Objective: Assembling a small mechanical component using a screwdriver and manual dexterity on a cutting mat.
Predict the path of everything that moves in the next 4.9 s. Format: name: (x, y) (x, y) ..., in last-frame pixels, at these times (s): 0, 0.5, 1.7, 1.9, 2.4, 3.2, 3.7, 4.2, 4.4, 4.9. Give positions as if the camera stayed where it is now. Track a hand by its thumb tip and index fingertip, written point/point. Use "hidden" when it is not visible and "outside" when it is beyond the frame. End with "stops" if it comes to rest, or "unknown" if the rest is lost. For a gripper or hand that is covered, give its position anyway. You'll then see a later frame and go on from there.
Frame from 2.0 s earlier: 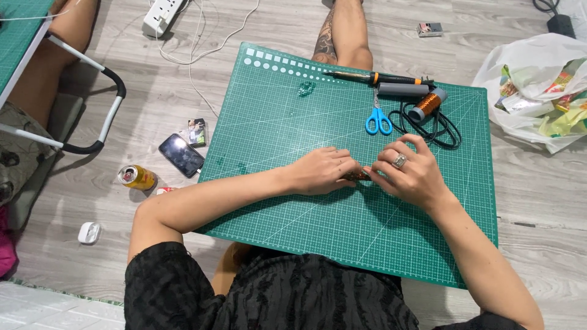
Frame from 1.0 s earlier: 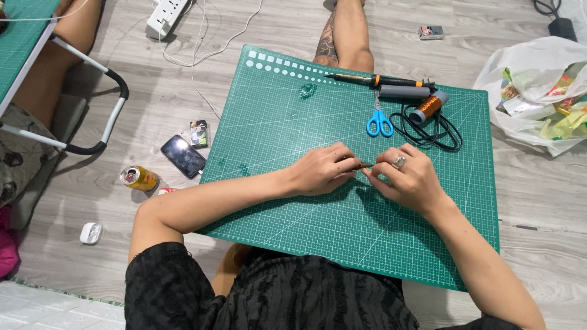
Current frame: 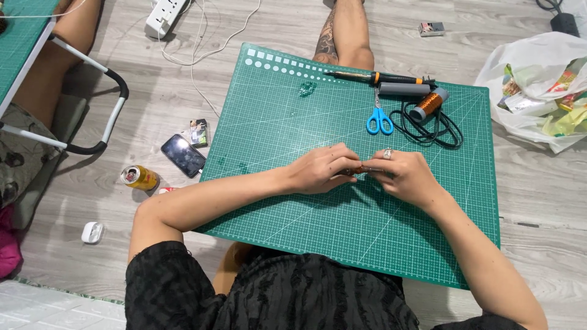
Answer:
dark-handled screwdriver wound with copper wire: (351, 171) (356, 179) (354, 172) (354, 171) (354, 167) (352, 156) (352, 161) (352, 164) (352, 167) (348, 162)
left hand: (356, 178)/(359, 166) (359, 187)/(363, 176) (359, 178)/(360, 162) (358, 176)/(360, 164) (357, 166)/(360, 160) (355, 157)/(360, 153) (351, 165)/(361, 158) (346, 164)/(359, 151) (345, 162)/(356, 147) (357, 177)/(361, 152)
right hand: (370, 167)/(367, 169) (371, 163)/(371, 160) (366, 166)/(373, 166) (364, 166)/(370, 166) (369, 168)/(369, 166) (366, 163)/(362, 157) (369, 160)/(363, 154) (364, 165)/(357, 151) (364, 166)/(357, 162) (364, 161)/(360, 152)

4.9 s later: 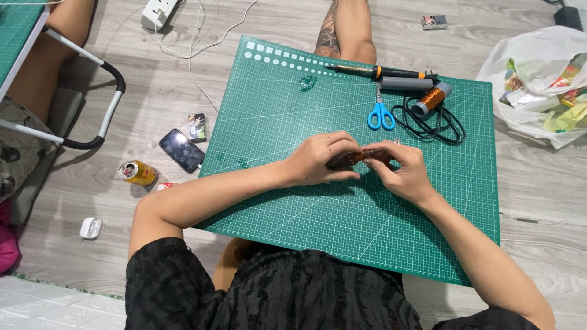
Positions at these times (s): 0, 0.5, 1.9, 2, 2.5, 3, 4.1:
dark-handled screwdriver wound with copper wire: (349, 159) (352, 157) (348, 160) (347, 159) (333, 156) (324, 144) (320, 142)
left hand: (358, 174)/(363, 149) (352, 166)/(365, 148) (357, 164)/(360, 167) (355, 162)/(354, 170) (339, 134)/(346, 150) (322, 116)/(332, 129) (328, 127)/(326, 143)
right hand: (365, 158)/(361, 148) (364, 162)/(360, 149) (364, 165)/(359, 159) (364, 163)/(360, 157) (356, 164)/(356, 170) (347, 188)/(339, 193) (414, 122)/(404, 121)

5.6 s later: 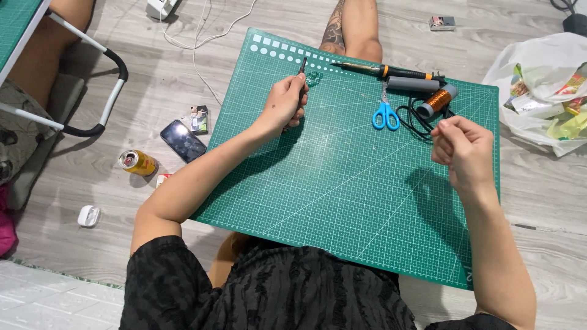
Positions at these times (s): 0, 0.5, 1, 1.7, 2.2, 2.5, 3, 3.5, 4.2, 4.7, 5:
dark-handled screwdriver wound with copper wire: (299, 93) (307, 109) (338, 152) (348, 153) (351, 166) (353, 176) (352, 178) (352, 175) (352, 152) (352, 150) (355, 159)
left hand: (302, 76)/(305, 92) (313, 89)/(315, 106) (351, 144)/(345, 159) (353, 149)/(349, 163) (354, 165)/(351, 171) (351, 171)/(350, 177) (353, 178)/(356, 176) (357, 176)/(359, 172) (352, 144)/(356, 143) (353, 143)/(358, 141) (356, 157)/(363, 156)
right hand: (442, 123)/(437, 135) (428, 131)/(426, 133) (399, 147)/(391, 147) (367, 162)/(361, 156) (369, 166)/(363, 163) (367, 166)/(365, 164) (369, 165)/(374, 167) (367, 167)/(372, 169) (371, 158)/(368, 161) (372, 155)/(367, 157) (375, 160)/(365, 158)

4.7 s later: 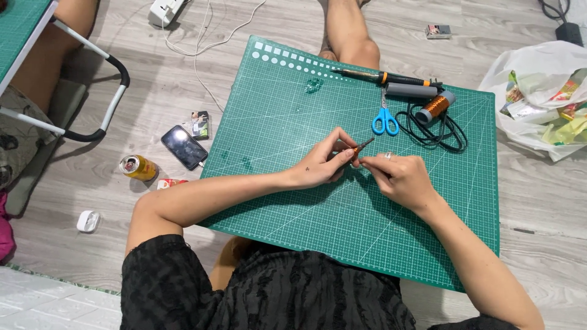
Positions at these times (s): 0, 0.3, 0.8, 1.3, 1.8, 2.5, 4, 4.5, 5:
dark-handled screwdriver wound with copper wire: (349, 155) (352, 163) (353, 183) (355, 187) (357, 187) (360, 183) (359, 175) (359, 185) (360, 178)
left hand: (350, 148)/(354, 146) (353, 161)/(360, 160) (351, 184)/(362, 183) (353, 190)/(361, 186) (356, 191)/(364, 189) (361, 188)/(369, 178) (361, 177)/(371, 172) (361, 191)/(371, 164) (365, 184)/(368, 176)
right hand: (369, 159)/(364, 162) (372, 164)/(362, 162) (373, 158)/(371, 161) (374, 161)/(370, 160) (380, 154)/(373, 154) (383, 158)/(374, 158) (373, 165)/(367, 162) (375, 165)/(374, 167) (375, 169)/(378, 172)

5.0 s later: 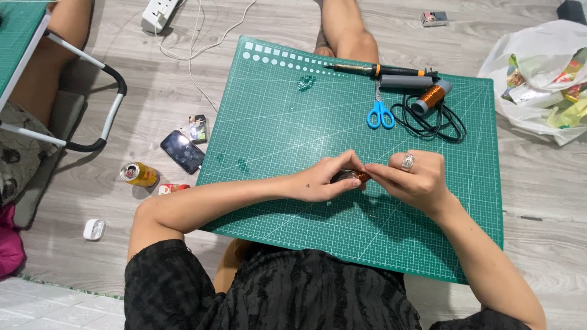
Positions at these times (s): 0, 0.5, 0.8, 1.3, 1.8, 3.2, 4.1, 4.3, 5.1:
dark-handled screwdriver wound with copper wire: (355, 176) (349, 156) (346, 155) (353, 176) (354, 182) (342, 153) (346, 154) (349, 165) (354, 183)
left hand: (361, 181)/(364, 174) (346, 154)/(353, 148) (343, 149)/(350, 145) (351, 179)/(361, 171) (353, 184)/(363, 176) (341, 156)/(348, 145) (345, 157)/(354, 144) (347, 168)/(357, 158) (353, 184)/(364, 156)
right hand: (369, 165)/(372, 169) (368, 159)/(368, 165) (369, 156)/(358, 159) (368, 170)/(362, 166) (368, 165)/(367, 163) (367, 159)/(366, 164) (376, 162)/(362, 162) (372, 165)/(361, 166) (371, 159)/(376, 160)

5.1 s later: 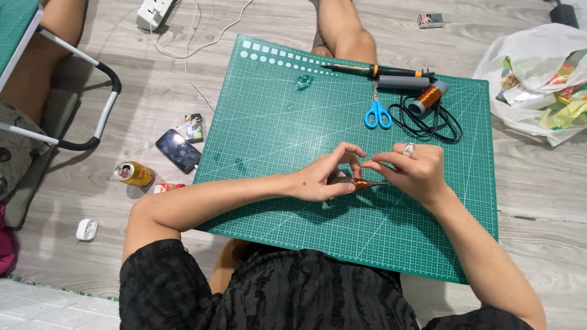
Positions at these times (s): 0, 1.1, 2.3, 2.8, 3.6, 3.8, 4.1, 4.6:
left hand: (352, 184)/(363, 156) (353, 175)/(361, 170) (352, 178)/(357, 168) (353, 189)/(362, 180) (353, 192)/(363, 167) (353, 190)/(364, 165) (353, 191)/(364, 168) (354, 187)/(360, 177)
right hand: (370, 158)/(375, 160) (369, 165)/(384, 174) (365, 168)/(362, 164) (368, 167)/(373, 166) (371, 165)/(376, 168) stops

